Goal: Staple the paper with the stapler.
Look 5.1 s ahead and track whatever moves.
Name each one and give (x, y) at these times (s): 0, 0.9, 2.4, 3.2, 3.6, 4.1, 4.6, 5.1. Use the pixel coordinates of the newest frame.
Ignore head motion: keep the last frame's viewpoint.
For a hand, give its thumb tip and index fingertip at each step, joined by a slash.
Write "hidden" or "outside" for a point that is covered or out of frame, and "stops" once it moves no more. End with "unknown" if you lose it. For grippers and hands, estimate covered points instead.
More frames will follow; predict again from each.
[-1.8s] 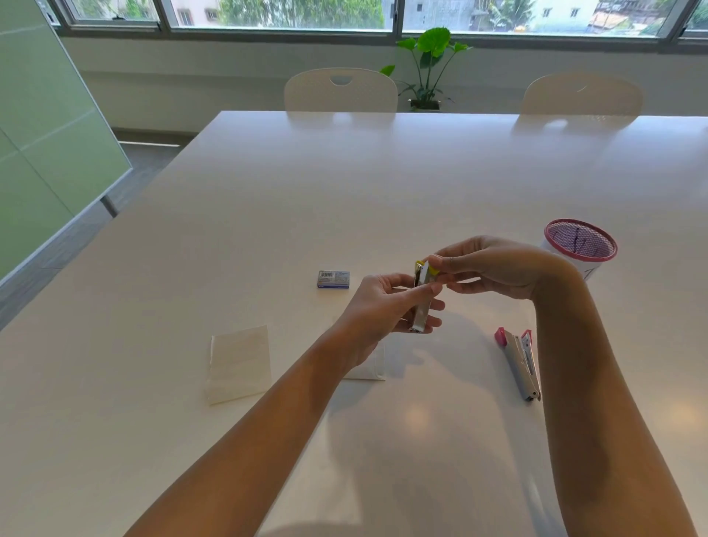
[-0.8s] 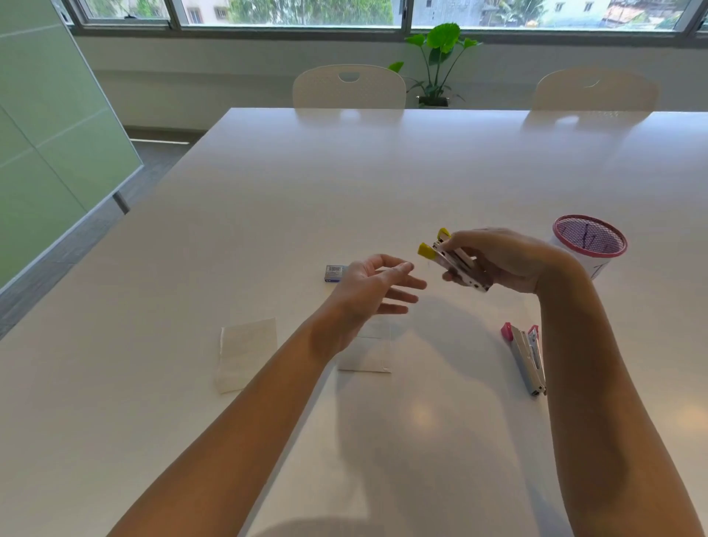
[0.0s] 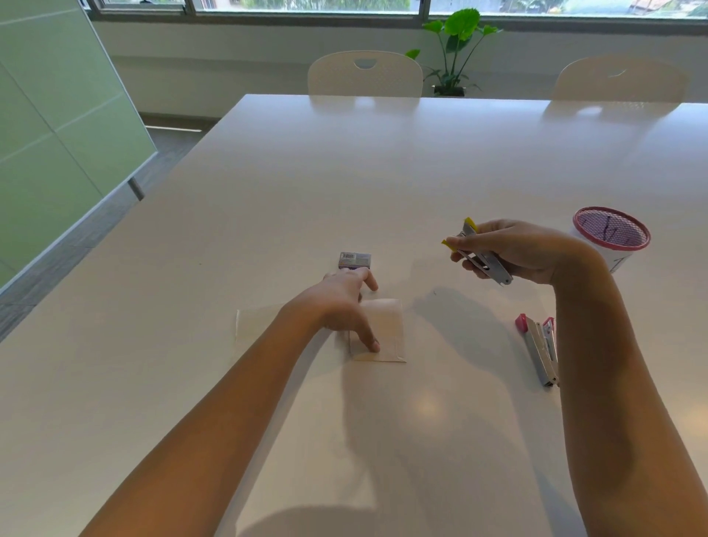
yellow-tipped metal stapler: (481, 255) (459, 242) (461, 216) (455, 212) (442, 215) (429, 219) (439, 215) (451, 225)
tan sheet of paper: (378, 330) (401, 273) (399, 240) (408, 243) (402, 244) (393, 250) (388, 245) (384, 207)
left hand: (379, 348)/(376, 290) (401, 267)/(400, 260) (390, 234)/(401, 239) (399, 236)/(405, 229) (395, 235)/(392, 227) (383, 215)/(376, 231) (371, 207)/(378, 225) (381, 220)/(375, 218)
right hand: (449, 243)/(451, 259) (416, 242)/(422, 239) (425, 237)/(419, 242) (405, 219)/(409, 224) (400, 220)/(405, 228) (393, 230)/(394, 237) (405, 232)/(398, 232) (406, 221)/(404, 220)

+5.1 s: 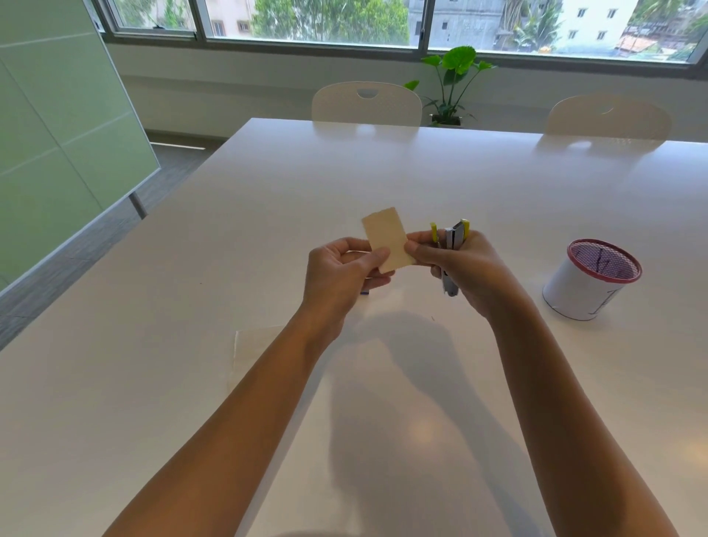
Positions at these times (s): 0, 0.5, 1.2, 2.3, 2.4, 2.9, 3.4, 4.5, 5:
yellow-tipped metal stapler: (450, 255) (447, 259) (411, 283) (413, 283) (414, 282) (413, 281) (410, 281) (398, 282) (403, 280)
tan sheet of paper: (388, 239) (397, 235) (380, 227) (387, 245) (388, 245) (391, 245) (392, 244) (387, 237) (387, 239)
left hand: (382, 247)/(377, 246) (377, 237)/(373, 239) (373, 235)/(365, 242) (381, 249)/(372, 250) (383, 250)/(374, 251) (386, 251)/(378, 251) (380, 242)/(375, 250) (397, 238)/(400, 245) (382, 234)/(388, 244)
right hand: (407, 249)/(405, 249) (402, 245)/(401, 249) (389, 271)/(385, 271) (403, 244)/(383, 258) (404, 243)/(384, 259) (403, 246)/(387, 261) (397, 245)/(386, 262) (386, 253)/(373, 258) (389, 244)/(380, 256)

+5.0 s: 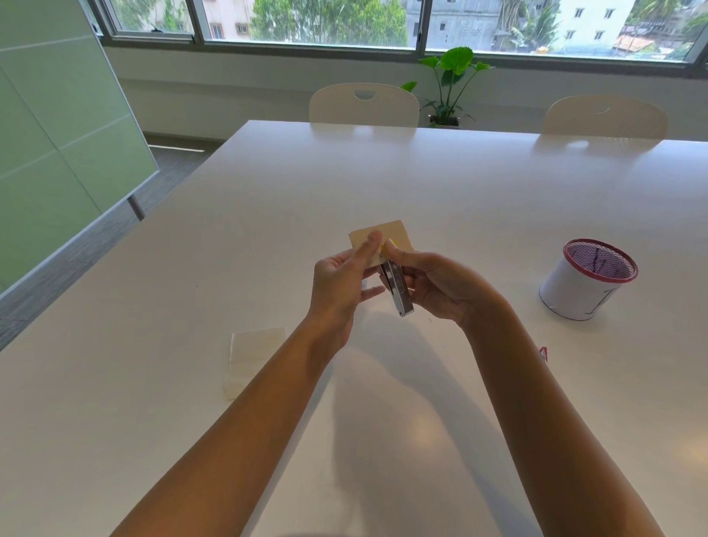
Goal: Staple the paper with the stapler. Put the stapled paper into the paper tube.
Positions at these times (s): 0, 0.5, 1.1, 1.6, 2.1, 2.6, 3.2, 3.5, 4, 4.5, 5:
yellow-tipped metal stapler: (396, 282) (436, 270) (477, 340) (475, 359) stops
tan sheet of paper: (382, 240) (374, 246) (399, 262) (411, 267) (403, 273) (400, 271) (405, 273) (406, 273) (410, 276) (417, 277) (417, 279)
left hand: (376, 236)/(383, 246) (355, 246)/(361, 247) (383, 263)/(387, 262) (400, 272)/(400, 265) (391, 270)/(377, 249) (379, 245)/(389, 261) (401, 264)/(404, 267) (399, 262)/(401, 267) (402, 266)/(404, 269) (400, 267)/(409, 270) (407, 266)/(412, 270)
right hand: (383, 246)/(374, 258) (427, 232)/(423, 243) (451, 305)/(471, 329) (452, 330)/(484, 332) (411, 285)/(409, 264) (410, 268)/(408, 260) (415, 268)/(417, 266) (417, 267)/(417, 265) (417, 269)/(412, 272) (421, 269)/(417, 270) (421, 272)/(418, 275)

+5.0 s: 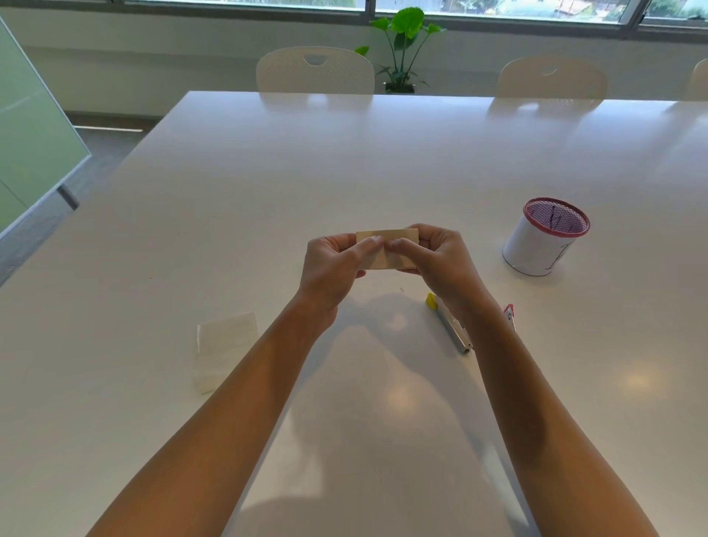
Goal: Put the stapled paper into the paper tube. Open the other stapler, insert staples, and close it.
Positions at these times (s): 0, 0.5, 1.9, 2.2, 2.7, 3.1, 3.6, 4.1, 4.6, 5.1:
tan sheet of paper: (387, 249) (389, 250) (611, 185) (573, 209) (553, 215) stops
pink-tipped metal stapler: (510, 316) (510, 316) (510, 316) (510, 316) (510, 316) (510, 316) (510, 316) (510, 316) (505, 338) (452, 295)
left hand: (375, 236)/(381, 240) (376, 240)/(380, 243) (395, 276)/(400, 275) (396, 276)/(400, 276) (394, 277)/(399, 275) (393, 277)/(400, 275) (388, 282)/(399, 279) (389, 283)/(401, 280) (388, 282)/(399, 279) (385, 270)/(396, 263)
right hand: (390, 242)/(387, 245) (401, 244)/(390, 246) (638, 171)/(635, 152) (592, 196)/(583, 175) (565, 210)/(567, 192) (565, 210)/(567, 189) (507, 252)/(510, 242) (475, 318)/(509, 294) (489, 323)/(505, 314) (438, 278)/(454, 258)

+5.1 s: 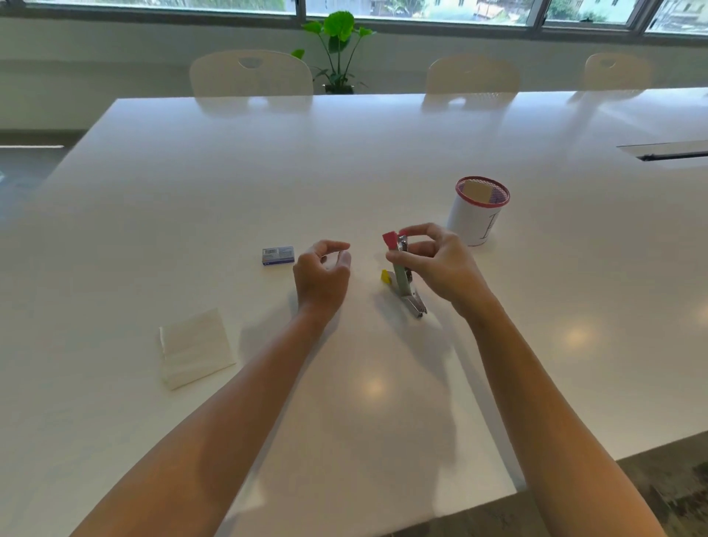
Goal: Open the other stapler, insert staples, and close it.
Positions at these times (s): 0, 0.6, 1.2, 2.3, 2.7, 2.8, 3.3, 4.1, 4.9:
pink-tipped metal stapler: (399, 264) (316, 260) (302, 255) (284, 257) (281, 250) (282, 247) (309, 234) (321, 291) (309, 307)
left hand: (340, 253)/(349, 246) (298, 236)/(311, 239) (291, 232)/(318, 235) (233, 229)/(257, 218) (218, 246)/(245, 233) (219, 242)/(247, 234) (263, 248)/(277, 233) (309, 249)/(330, 255) (298, 257)/(320, 262)
right hand: (386, 252)/(399, 234) (305, 247)/(323, 228) (300, 232)/(304, 246) (308, 227)/(314, 232) (317, 227)/(320, 230) (320, 225)/(323, 228) (352, 209)/(361, 209) (310, 231)/(311, 231) (306, 263)/(304, 259)

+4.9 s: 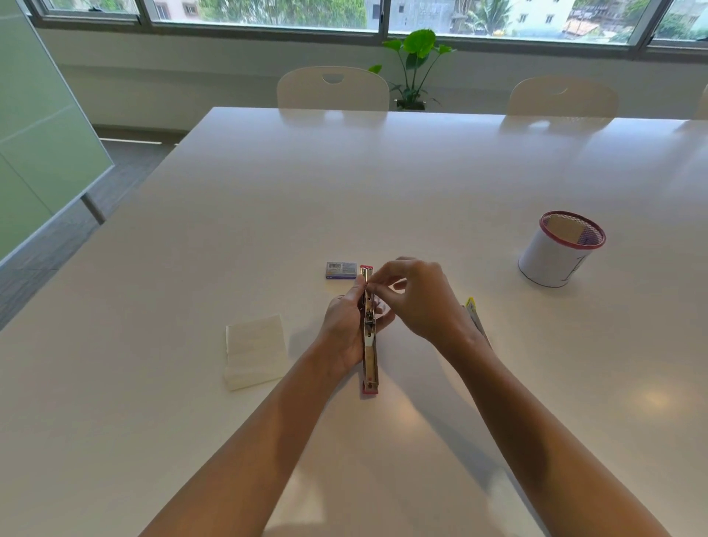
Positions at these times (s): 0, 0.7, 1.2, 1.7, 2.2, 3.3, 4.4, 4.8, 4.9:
left hand: (363, 276)/(384, 285) (359, 281)/(381, 288) (356, 282)/(372, 297) (363, 291)/(379, 294) (359, 276)/(383, 289) (346, 266)/(391, 289) stops
right hand: (372, 285)/(370, 281) (375, 295)/(370, 292) (370, 312)/(367, 294) (372, 311)/(357, 293) (365, 299)/(367, 279) (367, 309)/(370, 294) (364, 315)/(358, 300) (370, 314)/(365, 305) (371, 314)/(365, 308)

